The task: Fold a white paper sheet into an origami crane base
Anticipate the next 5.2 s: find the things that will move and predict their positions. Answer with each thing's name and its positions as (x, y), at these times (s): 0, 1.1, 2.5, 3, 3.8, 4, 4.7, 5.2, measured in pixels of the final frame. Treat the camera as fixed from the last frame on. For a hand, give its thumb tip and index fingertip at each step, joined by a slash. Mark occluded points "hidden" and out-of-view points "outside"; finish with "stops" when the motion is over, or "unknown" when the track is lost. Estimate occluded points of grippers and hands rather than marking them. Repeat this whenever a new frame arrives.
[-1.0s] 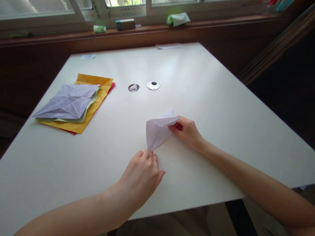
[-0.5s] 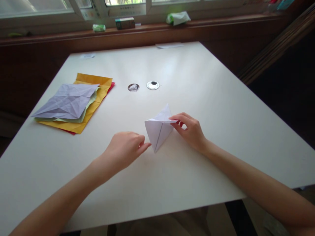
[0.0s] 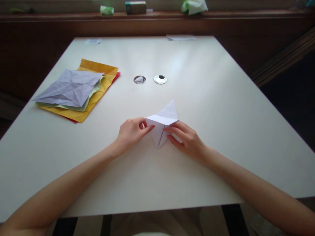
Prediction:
left hand: (155, 125)/(145, 131) (160, 140)/(159, 141) (154, 152)/(161, 147) (152, 156)/(162, 151) (152, 154)/(161, 147) (152, 155)/(160, 148) (153, 157)/(161, 151) (153, 160)/(160, 155)
right hand: (171, 136)/(164, 132) (167, 143)/(163, 145) (161, 135)/(164, 137) (163, 137)/(166, 138) stops

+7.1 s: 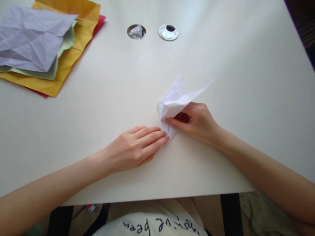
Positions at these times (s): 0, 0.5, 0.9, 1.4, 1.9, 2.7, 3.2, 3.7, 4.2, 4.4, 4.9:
left hand: (155, 148)/(167, 142) (153, 143)/(163, 134) (154, 142)/(164, 125) (154, 142)/(163, 124) (154, 142)/(166, 133) (154, 143)/(167, 134) (154, 141)/(164, 133) (153, 146)/(164, 137) (156, 150)/(166, 143) stops
right hand: (169, 119)/(172, 120) (170, 120)/(172, 121) (170, 119)/(171, 119) (172, 117)/(174, 117) (173, 118)/(175, 119) (173, 119)/(180, 122) (173, 119)/(181, 123) (174, 119)/(180, 122) (174, 119)/(181, 122) (174, 119)/(181, 123) (174, 118)/(179, 121)

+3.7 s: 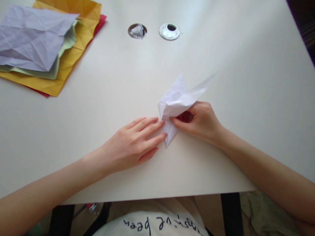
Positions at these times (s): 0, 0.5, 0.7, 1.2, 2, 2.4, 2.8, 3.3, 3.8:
left hand: (154, 145)/(165, 136) (157, 149)/(166, 143) (157, 150)/(166, 142) (159, 151)/(167, 144) (159, 148)/(167, 142) (158, 149)/(167, 143) (156, 149)/(168, 141) (153, 157)/(167, 150) (154, 158)/(168, 143)

